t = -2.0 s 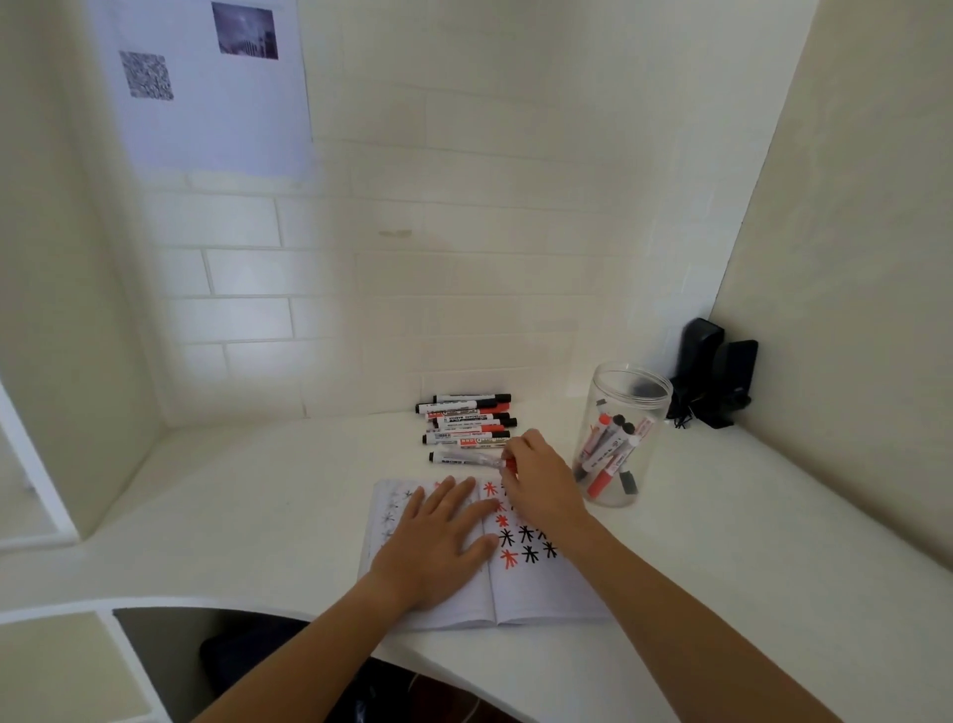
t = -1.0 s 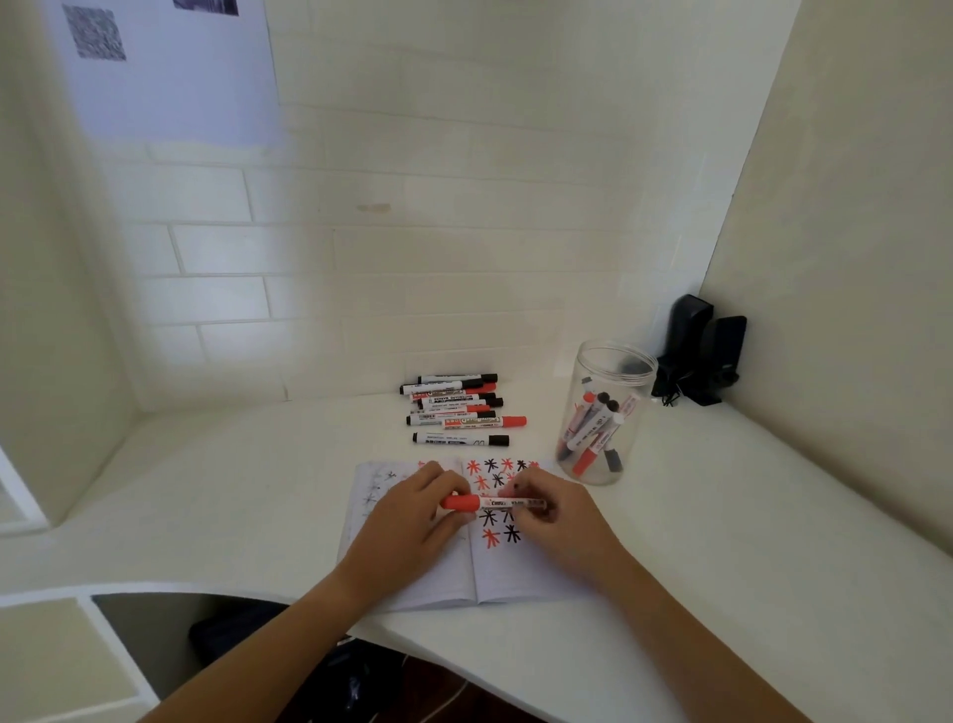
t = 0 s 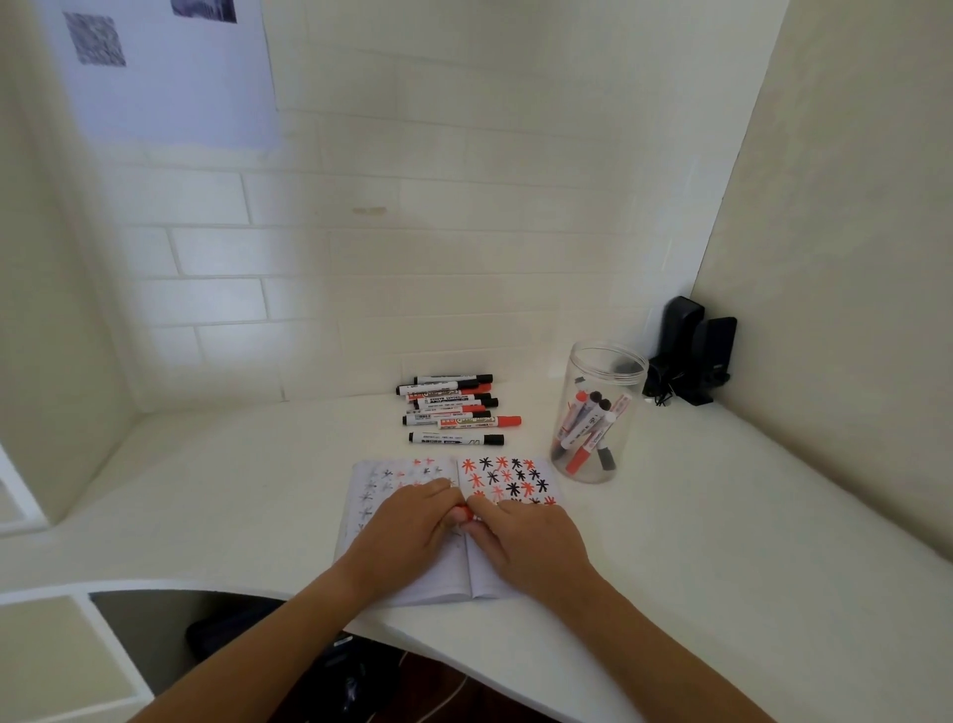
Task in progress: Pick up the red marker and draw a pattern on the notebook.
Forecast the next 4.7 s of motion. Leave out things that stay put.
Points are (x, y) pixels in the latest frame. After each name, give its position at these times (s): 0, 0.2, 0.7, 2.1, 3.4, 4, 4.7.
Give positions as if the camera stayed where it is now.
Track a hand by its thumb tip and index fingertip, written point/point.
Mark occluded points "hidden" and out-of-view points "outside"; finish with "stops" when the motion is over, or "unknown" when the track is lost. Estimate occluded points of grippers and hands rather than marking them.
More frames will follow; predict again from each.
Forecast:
red marker: (475, 514) (477, 514) (549, 465) (598, 495) stops
left hand: (464, 503)/(460, 520) (465, 501)/(462, 515) (442, 489)/(439, 448) (473, 514)/(447, 452) stops
right hand: (468, 512)/(477, 508) (468, 513)/(483, 512) (551, 479)/(528, 457) (570, 497)/(579, 512) (571, 499)/(583, 512) (572, 503)/(587, 512) (562, 506)/(576, 517)

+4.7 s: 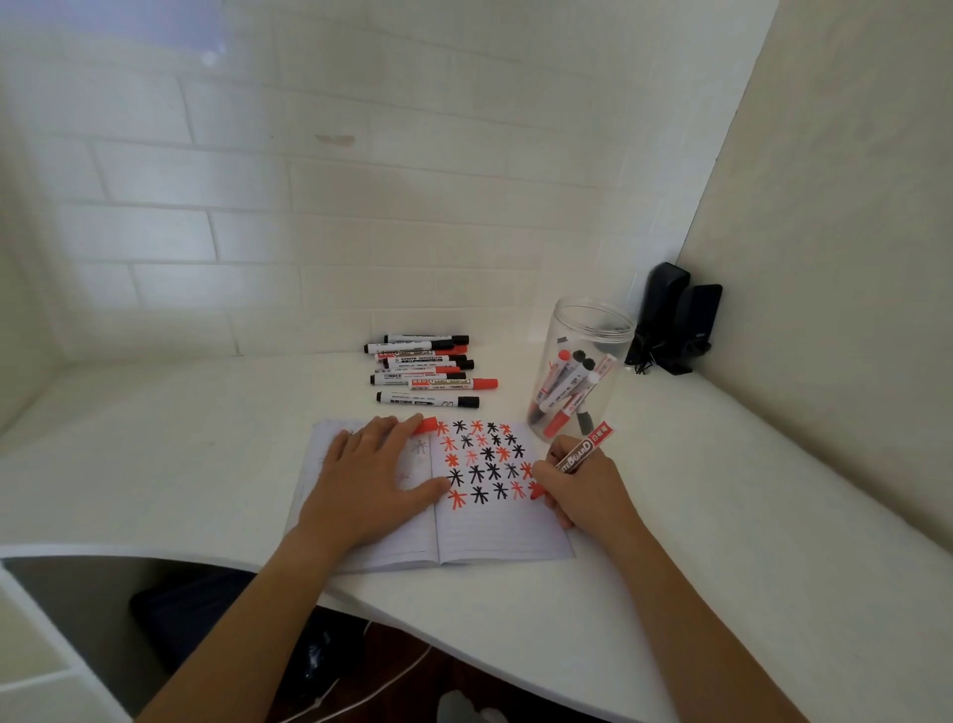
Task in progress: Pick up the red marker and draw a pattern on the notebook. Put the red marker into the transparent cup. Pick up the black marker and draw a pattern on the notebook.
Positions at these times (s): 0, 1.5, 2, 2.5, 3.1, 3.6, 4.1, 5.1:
red marker: (575, 456) (492, 469) (488, 468) (469, 470) (523, 387) (606, 305) hidden hidden
black marker: (427, 400) (427, 400) (427, 400) (427, 400) (427, 400) (427, 400) (427, 400) (459, 432)
left hand: (443, 476)/(420, 413) (430, 471)/(448, 457) (442, 466)/(445, 465) (428, 462)/(434, 470) (428, 449)/(413, 409) (430, 458)/(420, 424) (431, 460)/(420, 429) (418, 447)/(423, 456)
right hand: (540, 469)/(555, 480) (494, 460)/(490, 461) (487, 474)/(483, 455) (461, 476)/(471, 474) (551, 388)/(560, 371) (616, 286)/(618, 280) (483, 342)/(478, 342) (463, 420)/(459, 424)

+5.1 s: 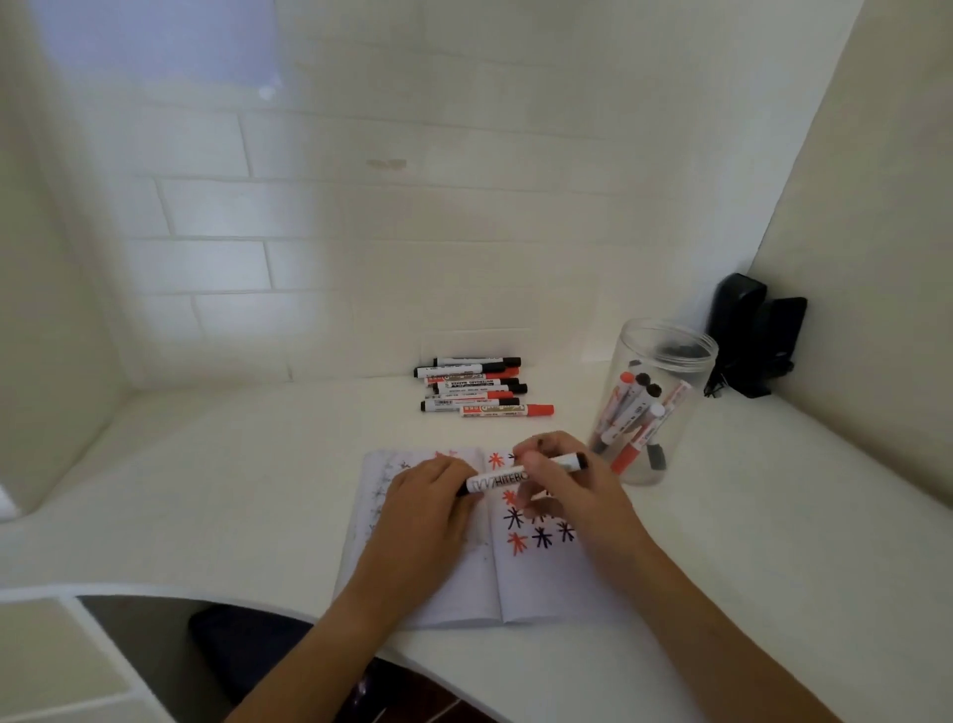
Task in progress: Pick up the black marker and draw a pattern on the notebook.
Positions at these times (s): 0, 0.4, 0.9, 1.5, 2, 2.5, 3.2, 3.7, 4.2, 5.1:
black marker: (521, 474) (525, 507) (501, 517) (497, 512) (515, 493) (575, 445) (532, 523) (590, 478) (606, 498) (586, 508)
left hand: (475, 486)/(479, 496) (494, 497)/(485, 512) (495, 500)/(488, 527) (488, 492)/(476, 527) (473, 475)/(463, 505) (508, 516)/(482, 451) (498, 482)/(480, 440) (501, 495)/(480, 444) (500, 500)/(483, 446) (506, 521)/(489, 450)
right hand: (524, 459)/(519, 463) (528, 491)/(530, 494) (490, 519)/(501, 506) (485, 513)/(511, 506) (514, 484)/(530, 481) (596, 440)/(573, 424) (495, 566)/(491, 476) (537, 473)/(538, 478) (543, 500)/(559, 507) (532, 518)/(549, 528)

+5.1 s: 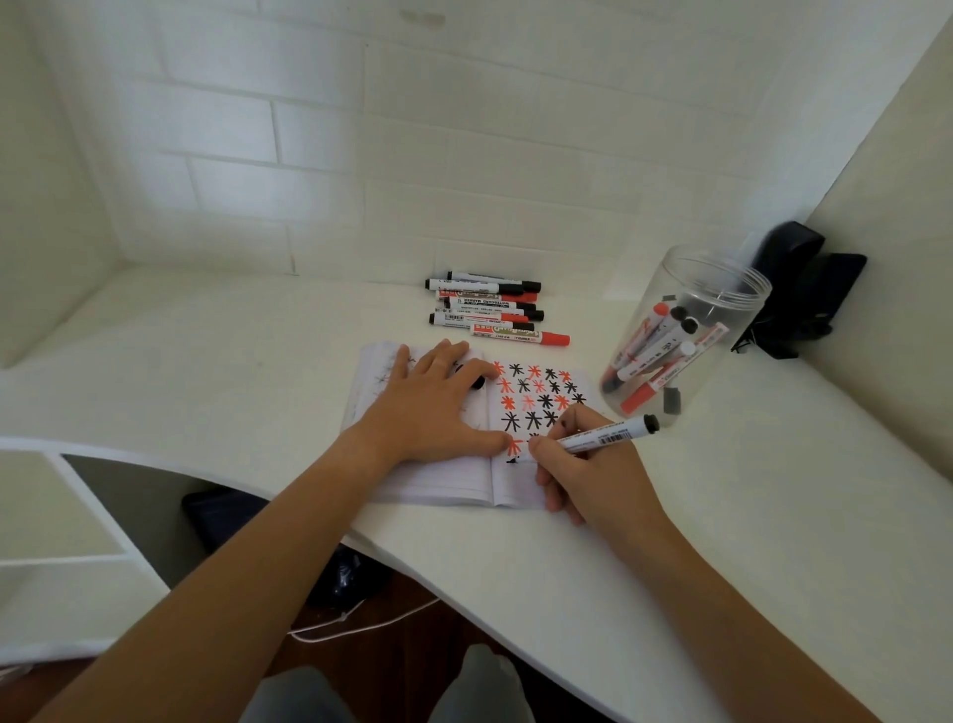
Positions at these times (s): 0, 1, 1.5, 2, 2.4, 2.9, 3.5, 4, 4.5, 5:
black marker: (594, 438) (594, 439) (595, 439) (623, 414) (579, 409) (557, 403) (535, 414) (537, 407) (800, 246) (678, 285)
left hand: (508, 441)/(498, 370) (508, 441)/(497, 371) (509, 441)/(498, 371) (480, 388)/(497, 370) (495, 400)/(509, 386) (507, 396)/(514, 386) (497, 386)/(483, 410) (500, 381)/(493, 396) (498, 403)/(504, 372) (498, 401)/(505, 373)
right hand: (536, 441)/(552, 453) (537, 439)/(558, 452) (539, 443)/(555, 456) (568, 395)/(577, 400) (565, 395)/(563, 405) (577, 382)/(573, 389) (526, 420)/(541, 416) (538, 404)/(542, 401) (848, 239)/(883, 213) (669, 267)/(687, 297)

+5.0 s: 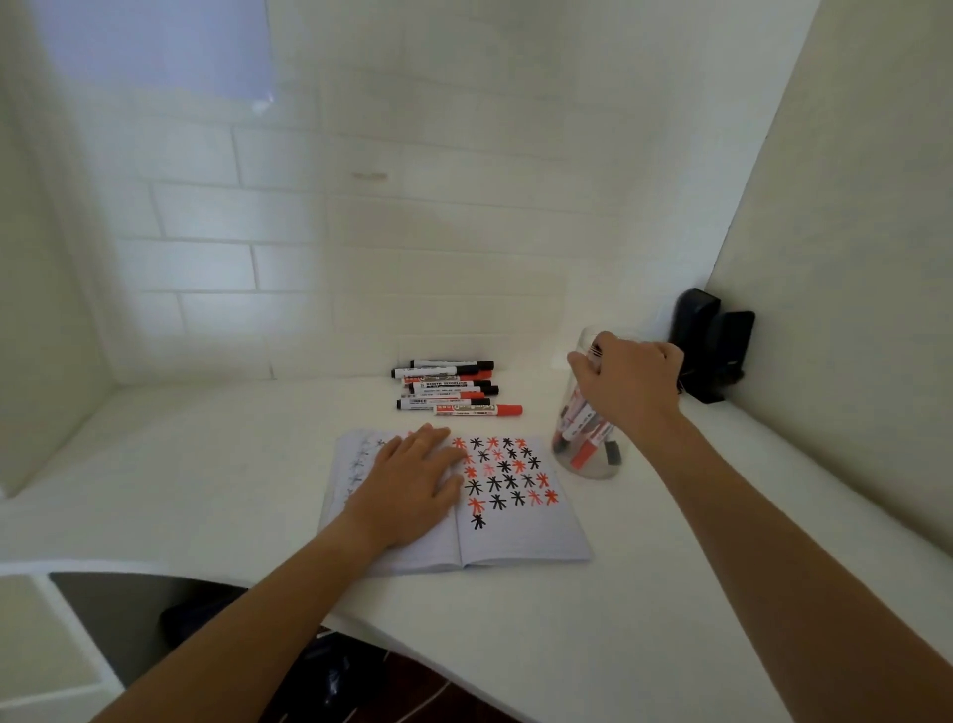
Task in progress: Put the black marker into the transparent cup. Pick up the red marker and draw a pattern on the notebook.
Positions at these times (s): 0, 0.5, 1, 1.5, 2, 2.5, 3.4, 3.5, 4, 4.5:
black marker: (594, 358) (589, 381) stops
red marker: (474, 411) (474, 411) (477, 417) (491, 452) (486, 467) (468, 473) (473, 464) (487, 449) (542, 449) (548, 488)
left hand: (458, 473)/(466, 446) (458, 471)/(465, 447) (457, 469)/(464, 442) (467, 474)/(472, 463) (467, 462)/(463, 463) (461, 457)/(450, 480) (455, 449)/(446, 471) (451, 450)/(447, 460) (461, 465)/(457, 458) (475, 490)/(469, 453)
right hand: (583, 345)/(603, 366) (511, 377)/(504, 365) (500, 411)/(499, 409) (467, 467)/(468, 466) (495, 467)/(497, 469) (461, 476)/(469, 477) (465, 459)/(475, 459) (492, 445)/(483, 425) (526, 461)/(521, 446) (516, 480)/(514, 481)

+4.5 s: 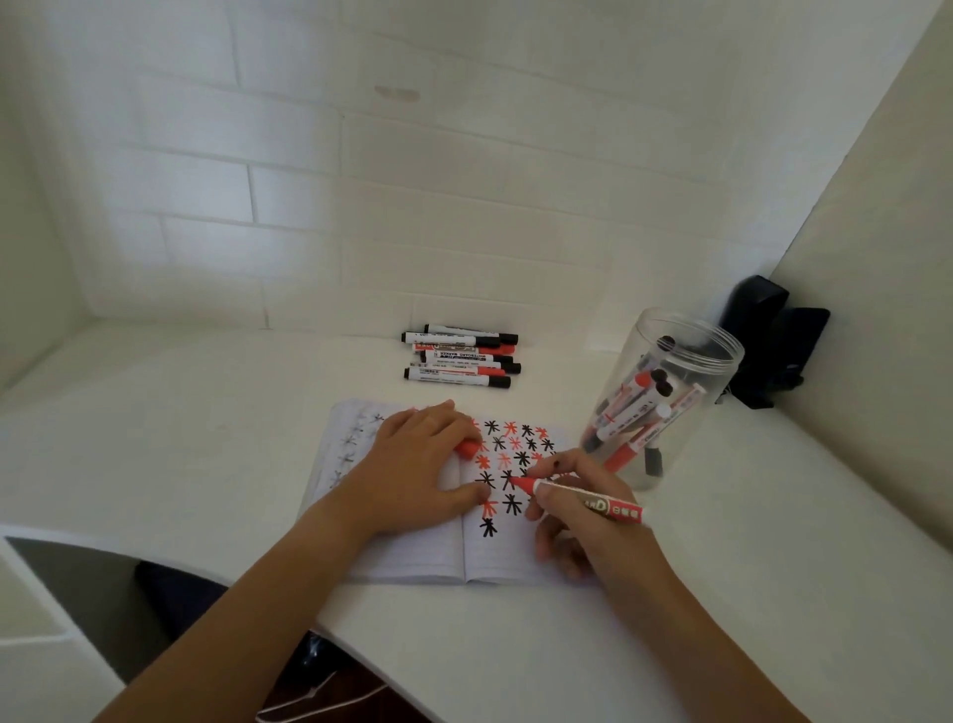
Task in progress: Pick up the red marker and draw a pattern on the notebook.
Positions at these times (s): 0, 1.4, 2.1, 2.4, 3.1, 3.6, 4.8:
red marker: (578, 498) (584, 497) (589, 498) (586, 494) (585, 481) (545, 481) (534, 485)
left hand: (487, 486)/(483, 441) (491, 488)/(482, 443) (490, 487)/(482, 444) (489, 487)/(482, 442) (469, 451)/(490, 435) (478, 465)/(504, 455) (485, 454)/(489, 466)
right hand: (538, 483)/(536, 484) (537, 495)/(555, 515) (546, 512)/(560, 523) (540, 490)/(555, 513) (560, 459)/(542, 452) (526, 471)/(535, 472) (521, 486)/(526, 485)

